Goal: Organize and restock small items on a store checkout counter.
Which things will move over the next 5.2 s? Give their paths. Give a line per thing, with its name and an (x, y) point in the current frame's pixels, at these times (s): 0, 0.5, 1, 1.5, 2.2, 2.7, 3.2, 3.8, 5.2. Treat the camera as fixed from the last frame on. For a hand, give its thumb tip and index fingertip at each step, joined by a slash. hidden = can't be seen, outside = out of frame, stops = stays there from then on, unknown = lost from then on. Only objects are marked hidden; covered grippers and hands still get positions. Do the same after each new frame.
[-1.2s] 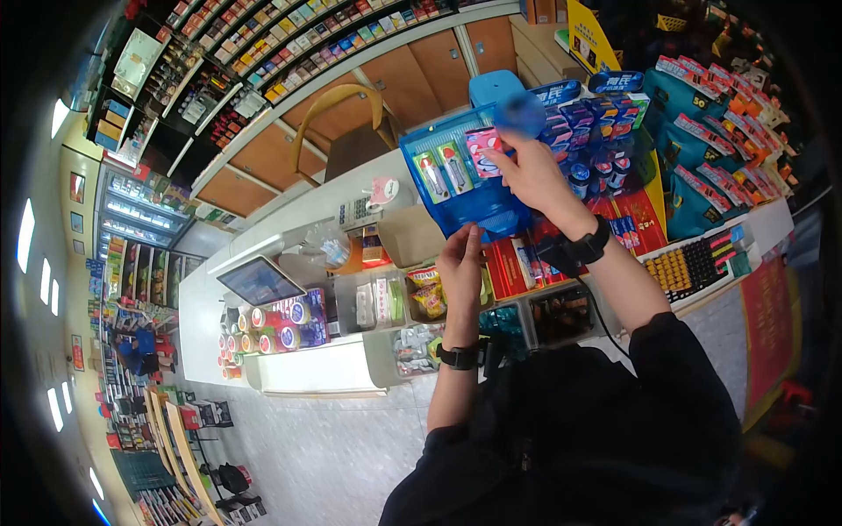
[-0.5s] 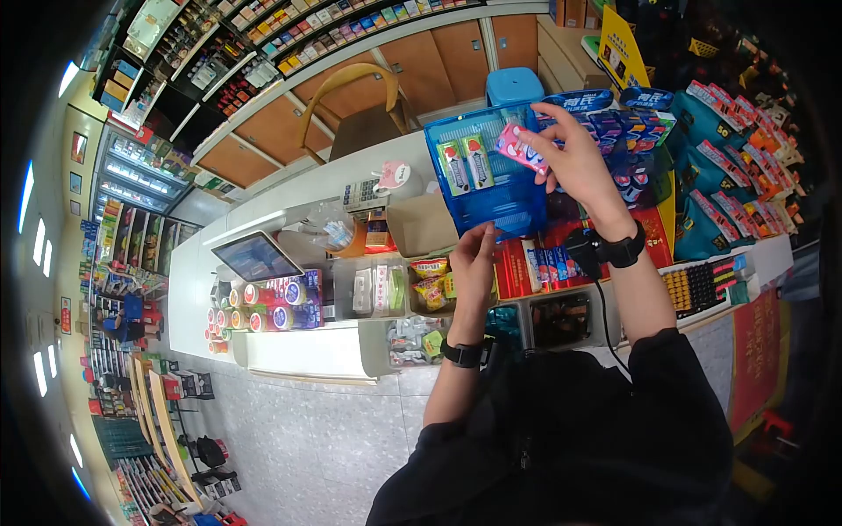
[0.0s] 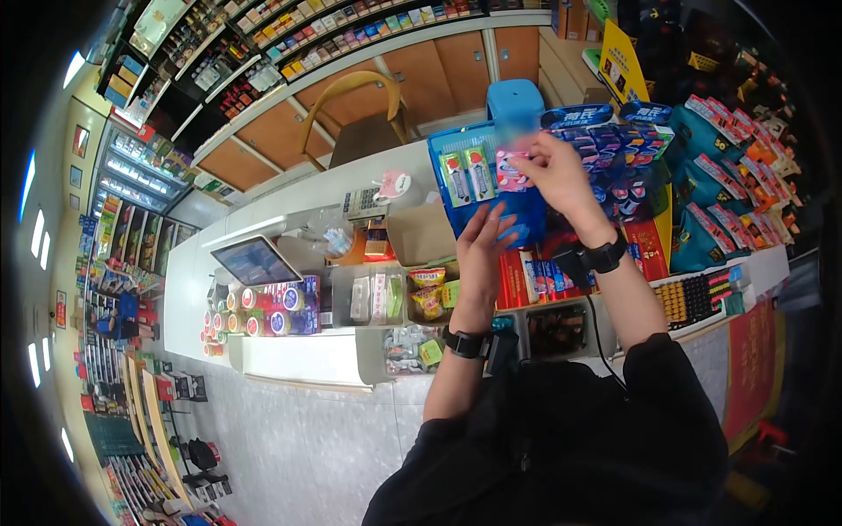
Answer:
pink gum pack: (514, 168) (499, 171) stops
pair of blue and black mint packs: hidden hidden (584, 265) (585, 261) (547, 179) (526, 155) stops
left hand: (492, 217)/(486, 206) (493, 219)/(488, 204) (525, 278)/(527, 281) (545, 288)/(544, 290) (500, 209)/(520, 199) (493, 196)/(510, 185) (510, 193)/(508, 189) (520, 214)/(514, 212) (533, 285)/(538, 283)
right hand: (509, 163)/(513, 145) (503, 180)/(508, 144) (586, 265)/(597, 255) (576, 277)/(593, 275) (541, 203)/(557, 189) (520, 176)/(545, 164) (538, 170)/(556, 161) (590, 222)/(597, 221) (575, 272)/(572, 264)

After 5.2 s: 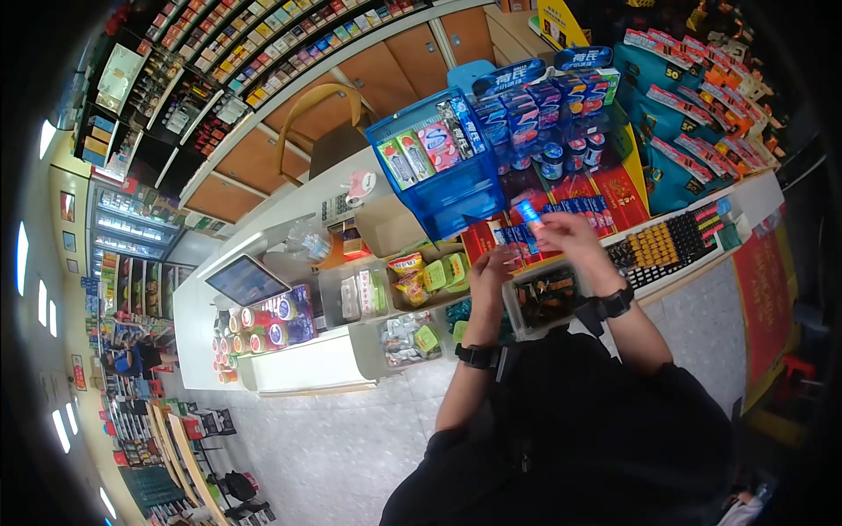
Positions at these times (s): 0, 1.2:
blue and red candy stick: (530, 218) (431, 205)
left hand: (502, 249)/(509, 247) (456, 239)/(468, 238)
right hand: (539, 228)/(537, 221) (430, 208)/(431, 201)

